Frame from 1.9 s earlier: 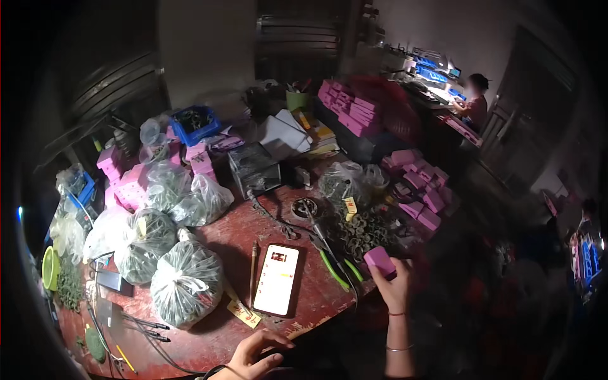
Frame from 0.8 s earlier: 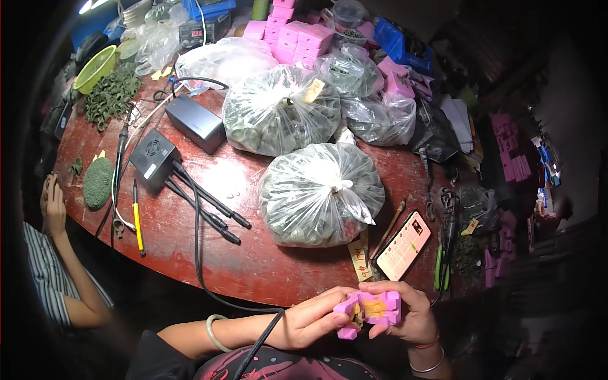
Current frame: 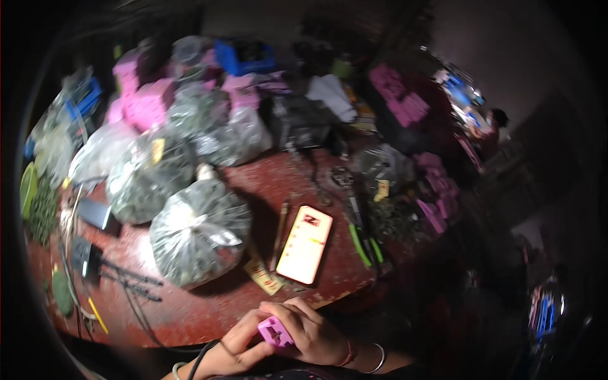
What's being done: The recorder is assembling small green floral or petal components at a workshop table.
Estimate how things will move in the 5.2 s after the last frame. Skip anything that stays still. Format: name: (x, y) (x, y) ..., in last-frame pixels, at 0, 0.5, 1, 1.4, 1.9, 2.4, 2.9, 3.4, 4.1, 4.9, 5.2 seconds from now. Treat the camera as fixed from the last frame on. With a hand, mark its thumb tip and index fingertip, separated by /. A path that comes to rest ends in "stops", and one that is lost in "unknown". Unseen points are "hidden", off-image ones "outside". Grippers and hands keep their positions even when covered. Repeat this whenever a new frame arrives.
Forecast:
pink rubber mold: (275, 332) (273, 328) (392, 252) (430, 213) hidden hidden hidden hidden hidden hidden hidden
clear plastic bag of green rings: (200, 234) (200, 234) (200, 234) (200, 234) (198, 236) (188, 263) (194, 265) (202, 281) (218, 279) (215, 279) (193, 271)
left hand: (276, 347)/(273, 316) (258, 336)/(250, 312) (271, 348)/(283, 337) outside (285, 375)/(291, 361) (194, 279)/(181, 252) (180, 274)/(172, 263) (182, 314)/(177, 306) (182, 317)/(153, 264) (202, 319)/(153, 263) (217, 315)/(166, 252)
right hand: (271, 342)/(267, 303) (289, 338)/(291, 312) (402, 251)/(402, 238) (424, 217)/(428, 205) (266, 235)/(253, 223) (207, 270)/(191, 261) (210, 278)/(195, 249) (239, 292)/(222, 286) (262, 242)/(233, 225) (257, 246)/(228, 227) (221, 288)/(199, 267)

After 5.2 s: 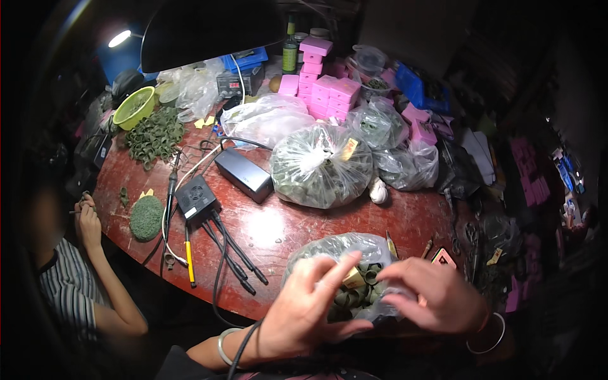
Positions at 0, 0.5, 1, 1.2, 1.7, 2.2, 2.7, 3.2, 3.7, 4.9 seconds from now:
clear plastic bag of green rings: (344, 272) (335, 283) (312, 252) (312, 187) (326, 146) (314, 165) stops
clear plastic bag: (321, 165) (313, 168) (432, 169) (484, 216) (453, 266) (353, 256) (345, 262) (347, 263) (345, 265) (367, 267)
left hand: (362, 319)/(359, 254) (346, 296)/(365, 279) (301, 208)/(309, 204) (304, 141)/(314, 137) (281, 118)/(287, 105) (359, 243)/(367, 208) (347, 273)/(358, 255) (338, 277)/(341, 261) (349, 273)/(352, 264) (349, 294)/(349, 283)
right hand: (389, 299)/(383, 277) (334, 170)/(328, 148) (491, 151)/(488, 136) (533, 208)/(534, 191) (499, 258)/(494, 252) (390, 265)/(391, 254) (372, 264)/(374, 259) (370, 272)/(376, 264) (374, 266)/(378, 268) (411, 289)/(415, 237)

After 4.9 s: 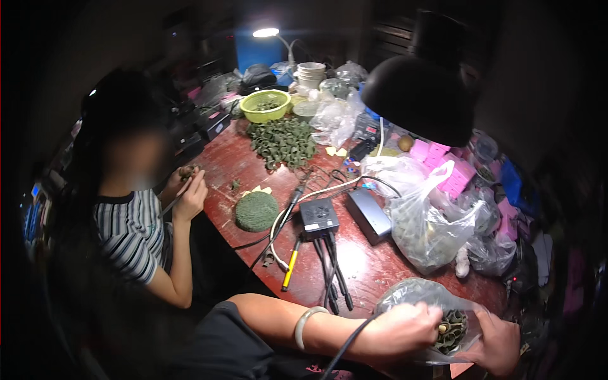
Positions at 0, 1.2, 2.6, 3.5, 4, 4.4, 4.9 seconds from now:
clear plastic bag: (432, 321) (419, 321) (468, 296) (487, 274) (490, 263) (495, 259) (522, 260)
heap of green wax rings: (449, 332) (400, 315) (445, 287) (441, 299) (441, 306) (442, 311) (445, 299)
left hand: (416, 337)/(419, 328) (377, 347)/(401, 289) (443, 307)/(443, 310) (409, 362)/(434, 346) (410, 361)/(427, 344) (407, 364)/(428, 351) (415, 361)/(433, 343)
right hand: (460, 344)/(477, 305) (413, 358)/(460, 317) (446, 312)/(453, 290) (519, 247)/(520, 235) (524, 231)/(523, 222) (532, 229)/(530, 216) (553, 244)/(556, 226)

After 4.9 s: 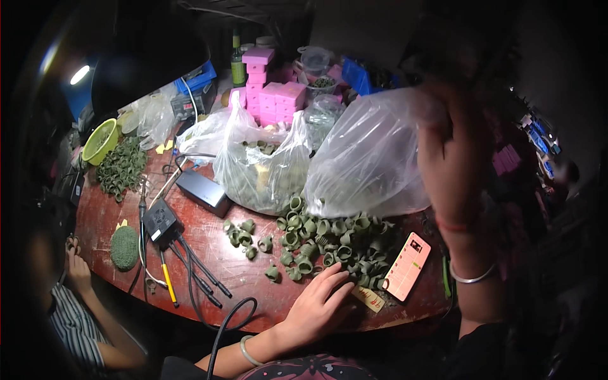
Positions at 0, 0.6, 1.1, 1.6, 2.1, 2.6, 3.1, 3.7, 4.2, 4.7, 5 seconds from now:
clear plastic bag: (369, 157) (318, 335) (429, 140) (378, 157) (401, 145) stops
heap of green wax rings: (337, 239) (337, 239) (337, 239) (337, 239) (337, 239) (337, 239) (337, 239) (331, 221) (330, 225) (335, 223) (335, 223)
left hand: (348, 308)/(350, 283) (308, 321)/(320, 320) (313, 334)/(322, 331) (312, 330)/(318, 331) (323, 332)/(331, 334) (104, 331)/(117, 354) (321, 319)/(315, 309) (323, 304)/(302, 257) (327, 286)/(322, 240) (319, 254)/(305, 240) (316, 250)/(308, 246)
right hand: (432, 112)/(422, 87) (335, 334)/(320, 308) (433, 158)/(433, 140) (383, 154)/(380, 150) (431, 154)/(424, 145) (461, 267)/(459, 268) (336, 269)/(334, 251) (311, 235)/(325, 212) (390, 236)/(388, 234) (392, 247)/(385, 239) (394, 241)/(387, 235)

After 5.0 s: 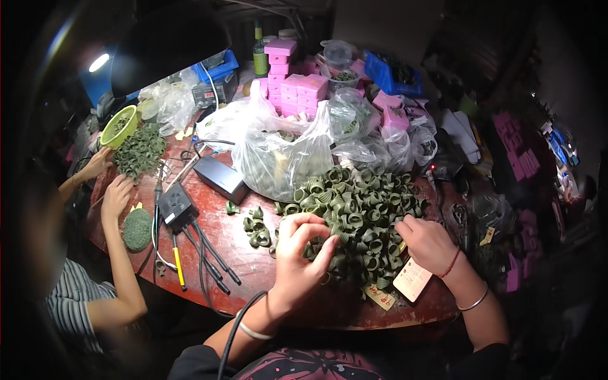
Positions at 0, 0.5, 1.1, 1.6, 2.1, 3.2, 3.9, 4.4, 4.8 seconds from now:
yellowish carving knife: (403, 246) (426, 221) (389, 259) (390, 265) (398, 250) (385, 246) (401, 256) (399, 259) (384, 254)
green wax ring: hidden (329, 239) (332, 240) (331, 243) (330, 245) (316, 250) (313, 250) stops
left hand: (333, 241)/(325, 236) (320, 249)/(318, 225) (328, 253)/(330, 228) (326, 257)/(333, 230) (329, 258)/(335, 231) (334, 248)/(332, 242) (333, 260)/(337, 235) (332, 259)/(333, 235) (333, 259)/(331, 237)
right hand: (412, 240)/(406, 233) (409, 222)/(414, 218) (362, 260)/(365, 249) (355, 263)/(362, 253) (382, 254)/(373, 246) (366, 232)/(373, 224) (367, 248)/(374, 228) (363, 253)/(369, 242) (368, 250)/(364, 241)

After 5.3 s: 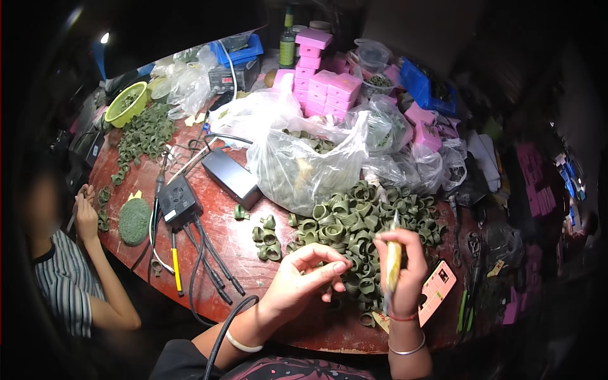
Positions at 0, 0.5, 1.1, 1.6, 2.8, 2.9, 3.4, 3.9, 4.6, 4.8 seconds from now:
yellowish carving knife: (392, 263) (420, 288) (405, 302) (401, 300) (411, 299) (410, 295) (410, 296) (406, 298) (400, 275) (393, 296)
green wax ring: hidden (352, 267) (350, 268) (348, 270) (347, 270) (346, 270) (345, 270) (354, 280) hidden hidden
left hand: (336, 267)/(338, 258) (348, 280)/(351, 255) (342, 278)/(347, 255) (343, 282)/(347, 256) (339, 273)/(352, 257) (338, 273)/(352, 257) (335, 273)/(352, 258) (352, 296)/(361, 268) (347, 276)/(348, 266) (356, 291)/(363, 259)
right hand: (377, 245)/(387, 238) (392, 280)/(395, 262) (365, 294)/(374, 283) (371, 292)/(379, 280) (373, 292)/(380, 281) (371, 291)/(378, 280) (375, 290)/(382, 280) (374, 295)/(379, 280) (382, 259)/(391, 254) (362, 284)/(377, 278)

